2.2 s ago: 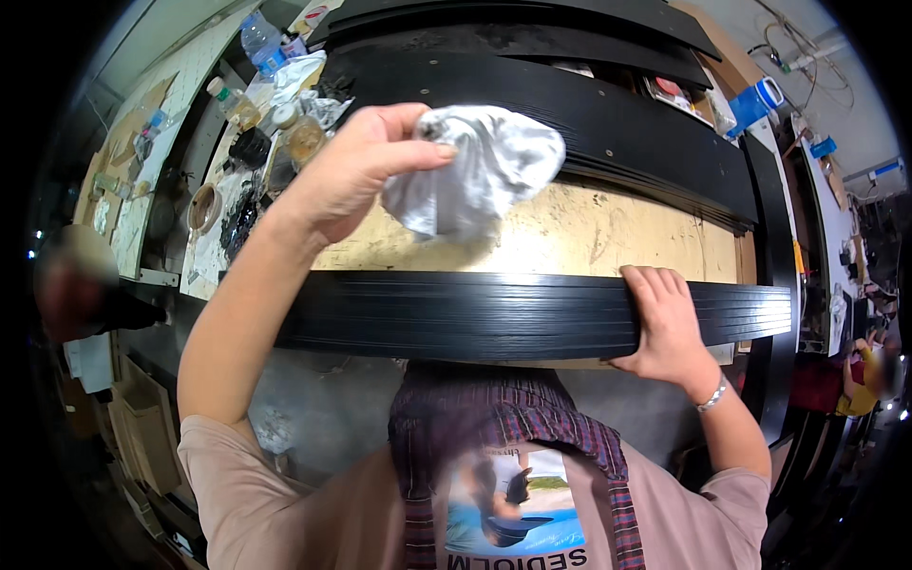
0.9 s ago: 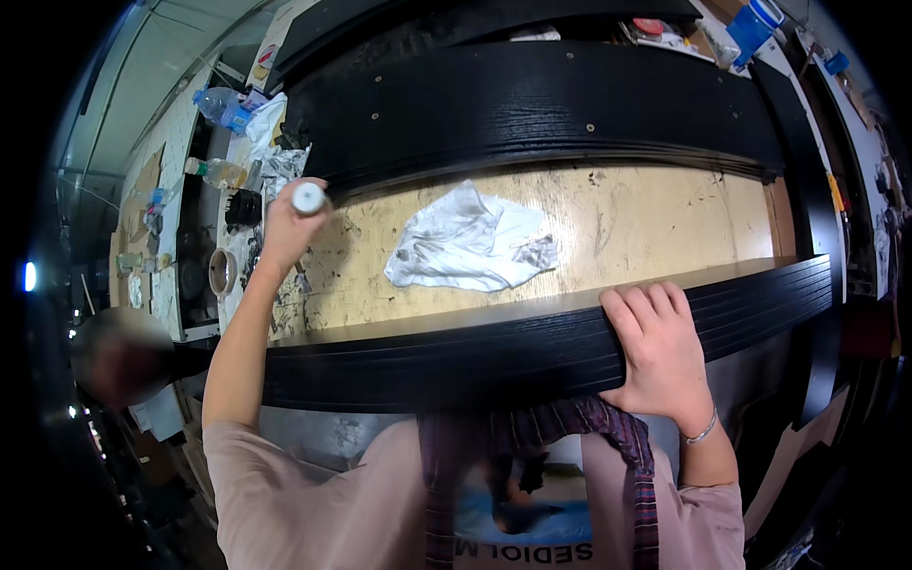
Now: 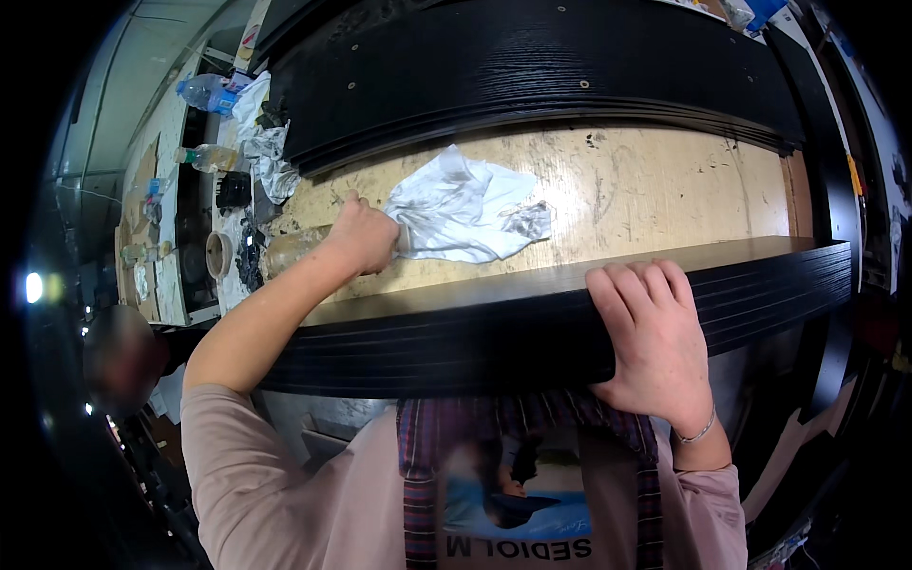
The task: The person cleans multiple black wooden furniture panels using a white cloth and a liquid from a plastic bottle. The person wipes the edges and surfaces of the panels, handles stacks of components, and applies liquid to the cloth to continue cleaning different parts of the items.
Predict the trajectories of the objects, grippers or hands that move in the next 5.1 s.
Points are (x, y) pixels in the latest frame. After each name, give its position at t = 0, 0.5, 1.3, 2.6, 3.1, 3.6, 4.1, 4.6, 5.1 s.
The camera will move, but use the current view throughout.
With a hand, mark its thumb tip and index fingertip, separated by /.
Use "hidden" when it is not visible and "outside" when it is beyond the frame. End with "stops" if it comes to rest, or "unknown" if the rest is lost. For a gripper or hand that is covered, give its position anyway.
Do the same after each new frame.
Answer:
white cloth: (463, 209) (463, 209) (463, 209) (606, 176) (797, 341) (788, 234) (710, 220) (698, 226) (691, 246)
plastic bottle of yellowish liquid with white cap: (325, 247) (330, 250) (271, 203) (280, 198) stops
stack of long black wooden panels: (513, 338) (513, 338) (497, 342) (608, 325) (719, 282) (720, 255) (662, 252) (584, 276) (579, 281)
left hand: (380, 250)/(375, 247) (383, 251)/(381, 252) (257, 194)/(258, 193) (532, 351)/(560, 216) (635, 346)/(705, 240) (670, 330)/(711, 228) (636, 340)/(651, 226) (590, 331)/(514, 226) (592, 334)/(511, 229)
right hand: (597, 365)/(596, 281) (596, 359)/(598, 279) (594, 363)/(601, 276) (649, 226)/(666, 205) (837, 370)/(836, 368) (847, 272)/(848, 266) (818, 271)/(806, 239) (812, 277)/(810, 248) (807, 299)/(802, 271)

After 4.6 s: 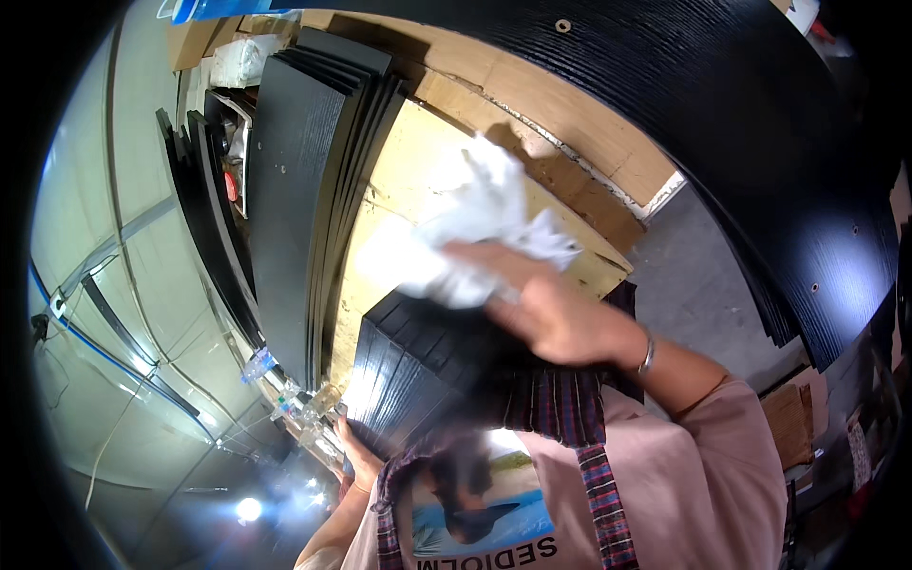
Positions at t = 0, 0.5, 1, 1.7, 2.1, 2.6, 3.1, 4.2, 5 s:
white cloth: (477, 228) (493, 248) (465, 204) (545, 237) (499, 179) (423, 234) (526, 190) (409, 277) (345, 376)
stack of long black wooden panels: (413, 373) (409, 381) (403, 361) (411, 347) (402, 335) (404, 378) (423, 343) (387, 415) (440, 363)
left hand: (390, 434)/(341, 408) (388, 437)/(339, 413) (387, 437)/(336, 412) (386, 434)/(333, 410) (383, 432)/(329, 408) (406, 437)/(337, 407) (409, 434)/(348, 406) (381, 398)/(319, 363) (318, 432)/(311, 430)
right hand: (477, 308)/(444, 264) (520, 322)/(484, 285) (473, 287)/(450, 257) (561, 296)/(544, 288) (483, 245)/(491, 243) (454, 320)/(427, 282) (519, 308)/(491, 267) (383, 371)/(351, 354) (493, 155)/(447, 163)

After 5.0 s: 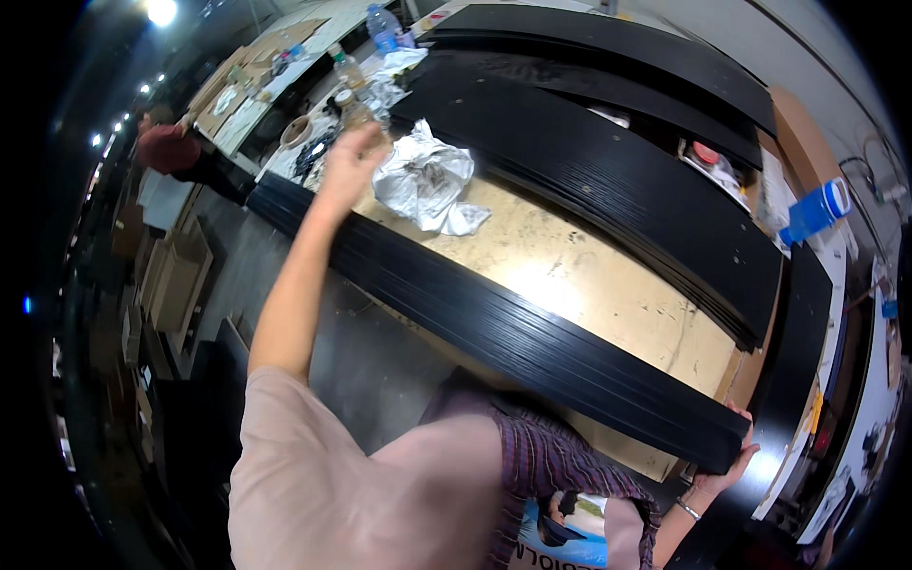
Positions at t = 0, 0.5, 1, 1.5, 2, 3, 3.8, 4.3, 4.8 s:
white cloth: (425, 180) (426, 195) (426, 195) (426, 195) (426, 195) (285, 137) (394, 277) (373, 231) (373, 229)
stack of long black wooden panels: (492, 331) (455, 317) (459, 329) (467, 347) (483, 341) (474, 333) (481, 328) (479, 321) (480, 319)
left hand: (377, 148)/(372, 130) (257, 186)/(285, 182) (273, 194)/(291, 191) (300, 198)/(316, 215) (314, 200)/(319, 217) (262, 71)/(271, 73) (431, 288)/(444, 281) (405, 260)/(404, 221) (401, 257)/(402, 222)
right hand: (760, 444)/(743, 409) (746, 439)/(740, 422) (757, 438)/(746, 422) (749, 416)/(734, 409) (749, 418)/(731, 421) (581, 312)/(596, 311) (583, 303)/(604, 315) stops

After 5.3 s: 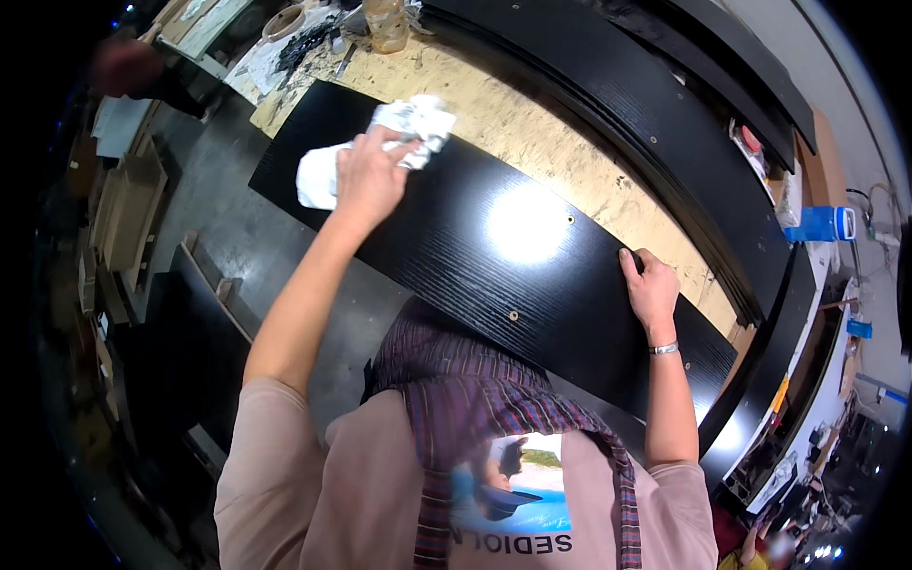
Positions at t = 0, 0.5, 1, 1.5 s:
white cloth: (378, 148) (344, 128) (353, 131) (383, 138)
plastic bottle of yellowish liquid with white cap: (385, 20) (385, 20) (397, 4) (425, 84)
stack of long black wooden panels: (492, 254) (480, 233) stops
left hand: (404, 173)/(419, 153) (319, 117)/(340, 110) (312, 114)/(333, 101) (355, 107)/(377, 93)
right hand: (621, 251)/(634, 266) (512, 128)/(531, 107) (388, 28)/outside (447, 106)/(431, 75)

